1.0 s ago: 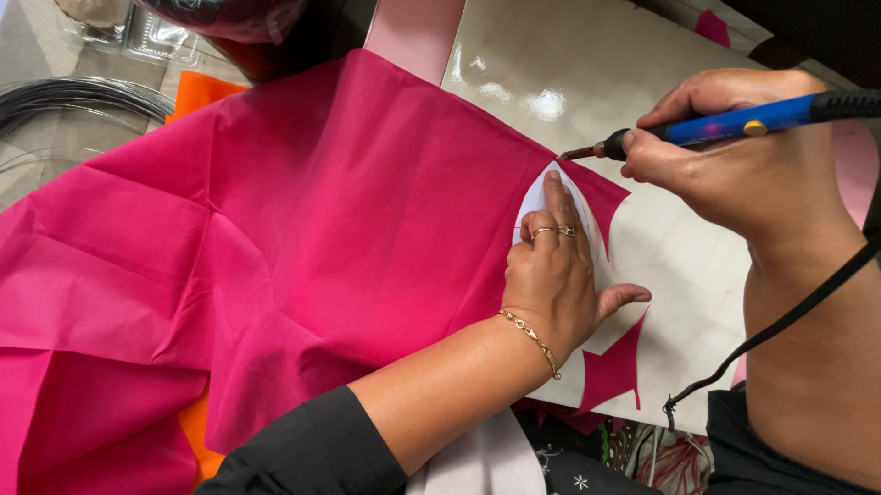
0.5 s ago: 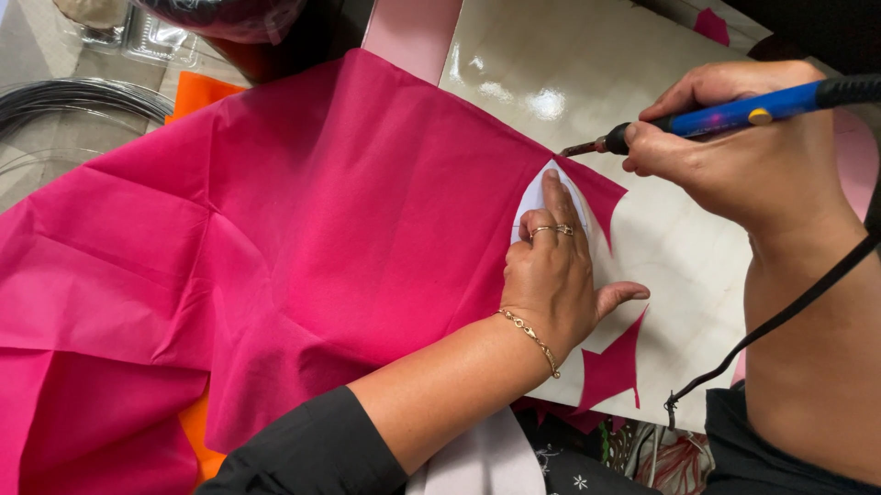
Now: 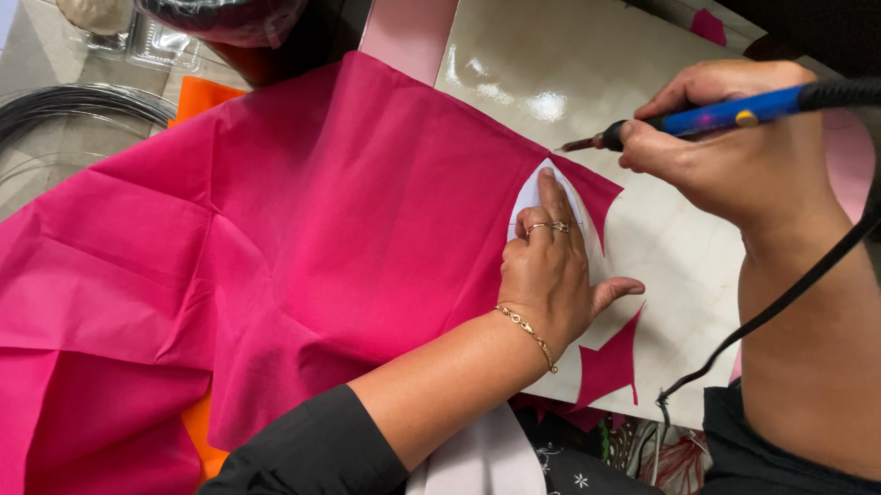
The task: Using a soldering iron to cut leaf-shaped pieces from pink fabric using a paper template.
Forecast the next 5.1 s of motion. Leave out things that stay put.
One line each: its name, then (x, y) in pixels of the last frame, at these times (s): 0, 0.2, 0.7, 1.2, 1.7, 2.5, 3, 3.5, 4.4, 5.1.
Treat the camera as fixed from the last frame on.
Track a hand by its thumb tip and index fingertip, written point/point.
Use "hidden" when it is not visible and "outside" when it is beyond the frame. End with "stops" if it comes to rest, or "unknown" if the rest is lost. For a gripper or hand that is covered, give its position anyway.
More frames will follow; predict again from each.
blue soldering iron: (713, 117) (747, 169) (721, 214) (710, 218) (710, 219) (751, 284) (860, 229) (816, 206) (817, 228) (817, 228)
white leaf-shaped paper template: (553, 224) (554, 224) (560, 222) (560, 223) (560, 224) (557, 225) (581, 242) (572, 252) (546, 234) (551, 239)
large pink fabric sheet: (275, 254) (275, 254) (275, 254) (275, 254) (275, 254) (275, 254) (275, 254) (260, 294) (231, 298) (229, 295)
left hand: (643, 287)/(552, 182) (644, 285)/(555, 183) (639, 268)/(561, 175) (637, 266)/(563, 172) (636, 264)/(562, 171) (617, 252)/(553, 183) (625, 265)/(564, 195) (500, 290)/(481, 232) (488, 305)/(483, 243) (476, 315)/(476, 252)
right hand: (629, 126)/(642, 123) (662, 136)/(687, 137) (653, 181)/(671, 186) (648, 188)/(664, 193) (646, 194)/(664, 193) (724, 242)/(738, 242) (862, 211)/(843, 205) (836, 212)/(815, 178) (514, 340)/(521, 263) (524, 335)/(524, 271)

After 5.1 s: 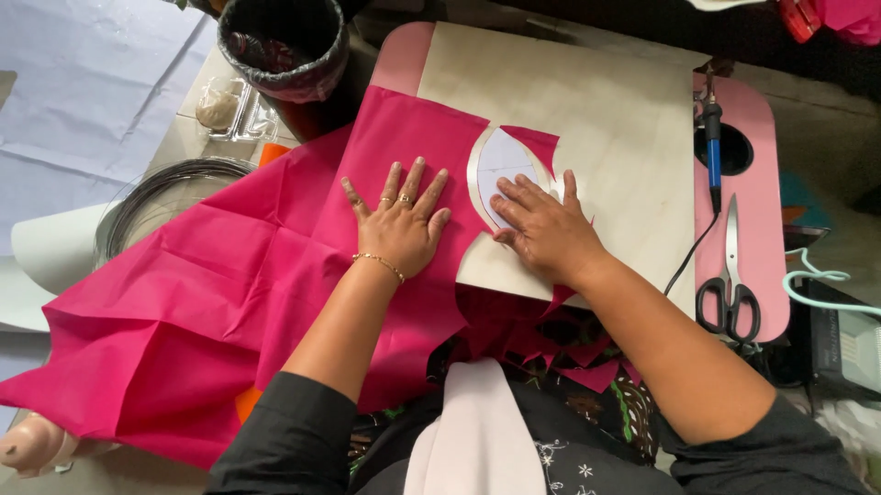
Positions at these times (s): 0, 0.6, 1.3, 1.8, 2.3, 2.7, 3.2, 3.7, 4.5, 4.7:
white leaf-shaped paper template: (509, 179) (525, 197) (507, 180) (557, 155) (575, 225) (848, 193) (550, 246) stops
pink fabric leaf piece: hidden hidden hidden (554, 210) (578, 273) (513, 268) (534, 238) outside outside outside
triangular pink fabric scrap: (540, 144) (528, 141) (597, 165) stops
left hand: (448, 209)/(447, 174) (525, 215)/(515, 171) (502, 195)/(484, 144) (480, 168)/(462, 137) (576, 315)/(529, 178) (482, 256)/(492, 229) (483, 235)/(499, 228) (455, 174)/(464, 146) (476, 225)/(469, 186) (479, 217)/(474, 182)
right hand: (492, 234)/(492, 200) (532, 140)/(542, 121) (509, 212)/(548, 171) (561, 168)/(582, 141) (630, 230)/(636, 184) (838, 272)/(845, 250) (610, 245)/(601, 210) (798, 66)/outside outside (627, 155)/(653, 109)

